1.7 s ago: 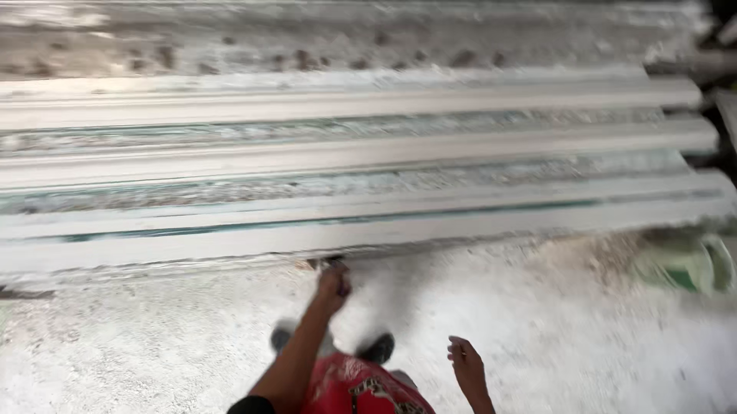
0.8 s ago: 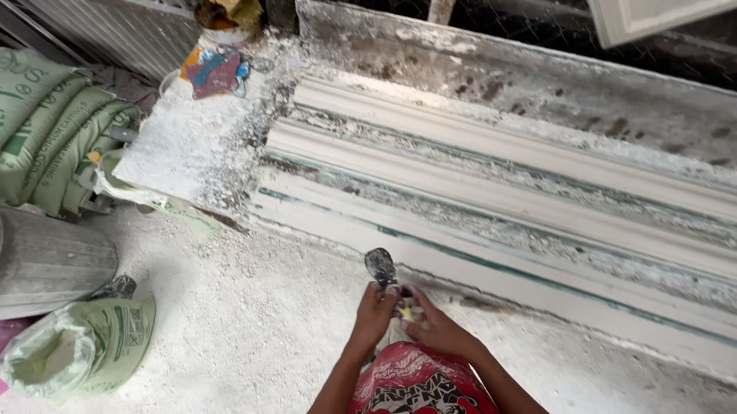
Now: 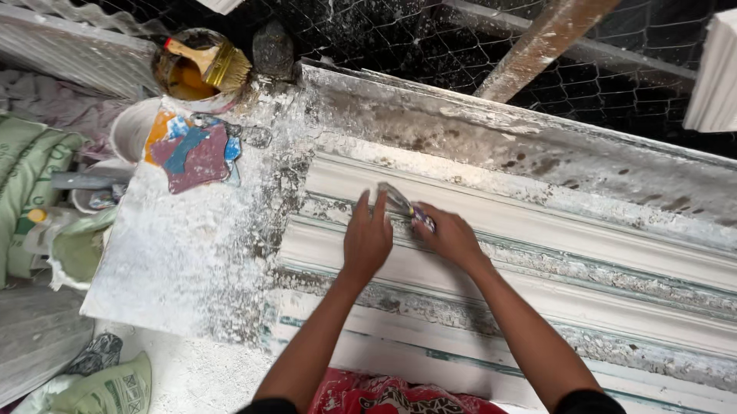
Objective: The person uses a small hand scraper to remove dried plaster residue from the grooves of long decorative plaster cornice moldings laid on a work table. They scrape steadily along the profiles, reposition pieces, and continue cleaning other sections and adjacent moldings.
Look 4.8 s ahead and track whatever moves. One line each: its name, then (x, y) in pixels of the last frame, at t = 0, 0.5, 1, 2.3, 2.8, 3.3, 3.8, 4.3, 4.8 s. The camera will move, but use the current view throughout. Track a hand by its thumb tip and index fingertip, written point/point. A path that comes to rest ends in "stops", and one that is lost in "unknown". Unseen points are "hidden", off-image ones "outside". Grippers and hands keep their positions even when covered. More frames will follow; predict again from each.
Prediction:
small metal hand scraper with purple patterned handle: (409, 207) (422, 199) (411, 198) (402, 169) (410, 181) (400, 176) (348, 170) (337, 169) (413, 186)
left hand: (388, 219)/(382, 192) (403, 204)/(401, 197) (397, 200)/(394, 190) (351, 231)/(341, 211) (351, 229)/(344, 210) (352, 230)/(345, 211) (343, 217)/(346, 205) (319, 176)/(322, 168) (400, 192)/(397, 188)
right hand: (416, 224)/(416, 204) (427, 208)/(425, 191) (415, 205)/(415, 190) (405, 176)/(407, 175) (415, 187)/(423, 185) (405, 182)/(412, 177) (360, 193)/(362, 180) (525, 264)/(532, 258) (530, 276)/(552, 269)

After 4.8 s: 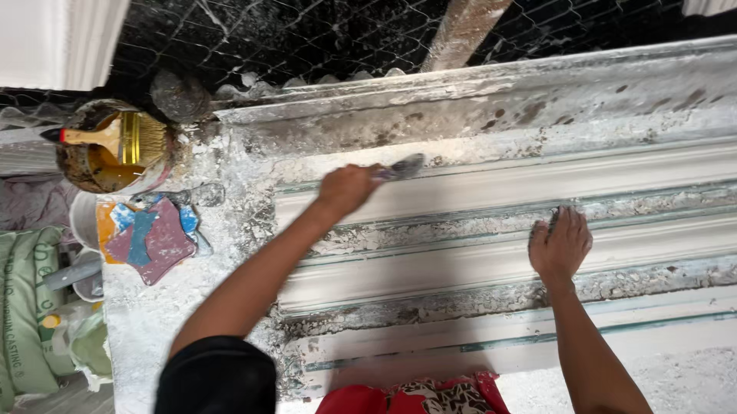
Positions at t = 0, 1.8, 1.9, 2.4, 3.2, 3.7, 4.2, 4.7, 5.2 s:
small metal hand scraper with purple patterned handle: (390, 173) (438, 183) (424, 184) (411, 188) (421, 184) (452, 182) (452, 181) (415, 173) (435, 165)
left hand: (379, 185)/(375, 178) (406, 194)/(419, 186) (394, 196)/(407, 183) (366, 196)/(393, 185) (398, 191)/(420, 180) (421, 188)/(442, 178) (428, 191)/(438, 179) (414, 182)/(409, 176) (431, 166)/(420, 164)
right hand: (543, 223)/(565, 207) (538, 226)/(561, 208) (540, 227)/(561, 208) (538, 229)/(561, 211) (537, 230)/(558, 212) (535, 230)/(555, 216) (533, 234)/(554, 215) (532, 234)/(552, 216) (525, 226)/(547, 209)

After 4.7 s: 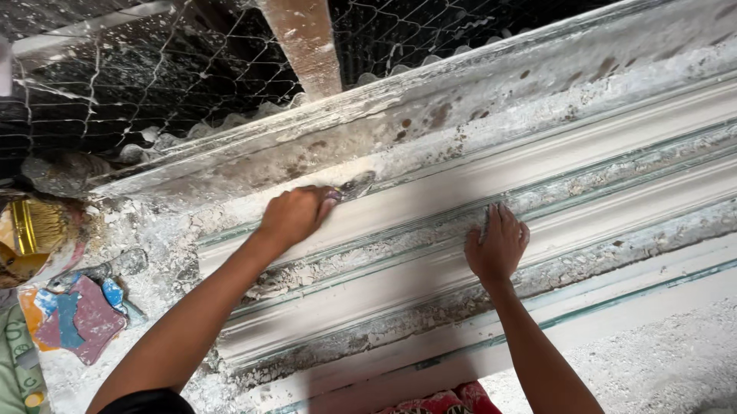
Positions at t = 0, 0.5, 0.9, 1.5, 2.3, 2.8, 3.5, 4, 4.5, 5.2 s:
small metal hand scraper with purple patterned handle: (344, 191) (362, 180) (390, 167) (388, 170) (381, 173) (372, 181) (382, 177) (384, 176) (359, 183) (434, 158)
left hand: (344, 202)/(341, 194) (357, 183)/(349, 181) (380, 160)/(374, 162) (373, 168)/(372, 173) (369, 168)/(365, 175) (374, 190)/(363, 186) (376, 189)/(373, 173) (384, 185)/(387, 169) (357, 190)/(353, 177) (421, 168)/(421, 155)
right hand: (479, 228)/(494, 206) (469, 221)/(488, 200) (467, 225)/(475, 195) (579, 244)/(574, 259) (551, 180)/(562, 164) (548, 185)/(559, 170) (543, 189)/(552, 175) stops

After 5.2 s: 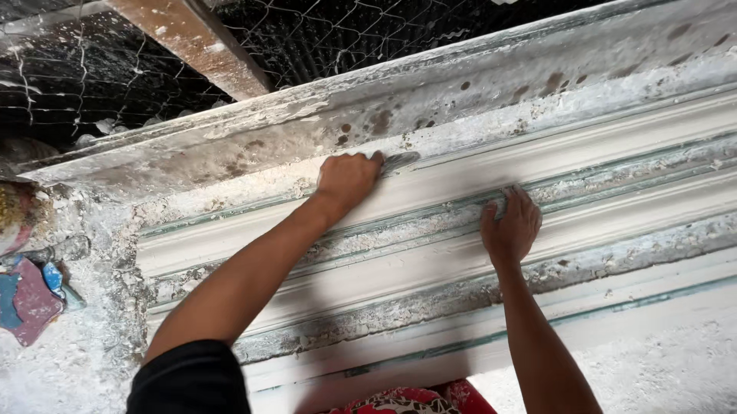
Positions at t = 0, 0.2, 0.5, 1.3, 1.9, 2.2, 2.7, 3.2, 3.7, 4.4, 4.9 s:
small metal hand scraper with purple patterned handle: (386, 164) (370, 172) (418, 161) (352, 191) (370, 186) (508, 152) (423, 160) (362, 166) (485, 138) (455, 159) (481, 154)
left hand: (371, 174)/(374, 161) (359, 176)/(357, 168) (398, 170)/(397, 161) (316, 211)/(349, 193) (355, 199)/(387, 182) (484, 164)/(483, 162) (418, 163)/(408, 160) (365, 172)/(357, 163) (480, 145)/(471, 137) (426, 171)/(451, 154) (446, 171)/(479, 151)
right hand: (493, 203)/(507, 190) (495, 201)/(507, 189) (492, 205)/(508, 190) (491, 206)/(502, 194) (490, 205)/(500, 191) (491, 205)/(499, 192) (488, 205)/(499, 193) (477, 204)/(492, 188) (579, 186)/(589, 164) (619, 177)/(632, 153) (620, 181)/(633, 154)

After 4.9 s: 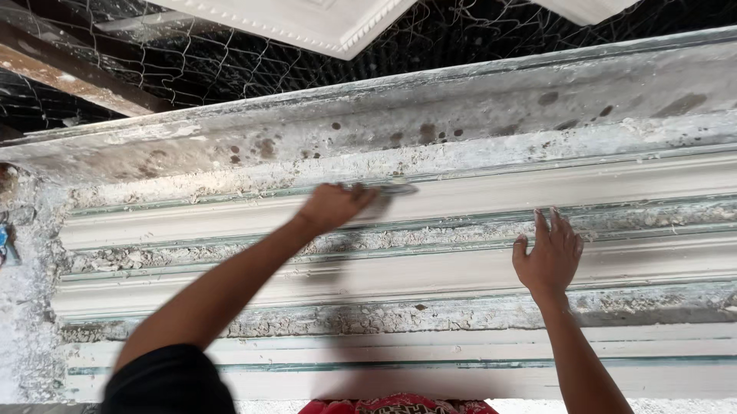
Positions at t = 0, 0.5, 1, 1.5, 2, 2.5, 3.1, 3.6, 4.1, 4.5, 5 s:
small metal hand scraper with purple patterned handle: (383, 190) (477, 181) (403, 189) (396, 177) (496, 167) (412, 173) (481, 172) (568, 175) (433, 186) (439, 185) (622, 168)
left hand: (348, 201)/(379, 187) (452, 185)/(472, 174) (380, 192)/(408, 182) (397, 179)/(403, 171) (475, 165)/(465, 177) (406, 179)/(406, 164) (469, 179)/(480, 164) (534, 186)/(556, 168) (395, 190)/(424, 178) (403, 192)/(430, 175) (587, 173)/(602, 158)
right hand: (524, 237)/(539, 212) (525, 234)/(540, 209) (524, 235)/(538, 212) (527, 233)/(539, 208) (533, 232)/(543, 207) (523, 236)/(535, 215) (689, 210)/(709, 192) (699, 217)/(702, 200) (700, 222)/(702, 205) (700, 221)/(701, 205) (705, 220)/(707, 200)

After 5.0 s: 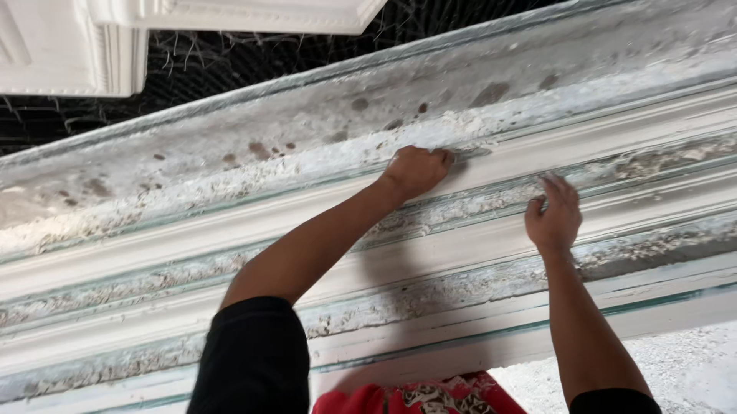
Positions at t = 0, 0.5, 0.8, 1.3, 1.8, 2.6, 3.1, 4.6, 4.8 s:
small metal hand scraper with purple patterned handle: (459, 155) (301, 182) (470, 140) (348, 166) (432, 146) (430, 160) (434, 164) (533, 120) (427, 147)
left hand: (430, 164)/(442, 148) (292, 190)/(292, 173) (447, 154)/(449, 138) (343, 172)/(341, 161) (425, 152)/(425, 139) (432, 168)/(432, 158) (425, 174)/(443, 155) (515, 133)/(506, 121) (425, 153)/(421, 141)
right hand: (540, 194)/(540, 175) (536, 195)/(539, 178) (541, 192)/(544, 172) (533, 193)/(537, 177) (527, 196)/(532, 180) (642, 151)/(666, 131) (629, 170)/(657, 145) (642, 154)/(662, 127) (648, 157)/(664, 133)

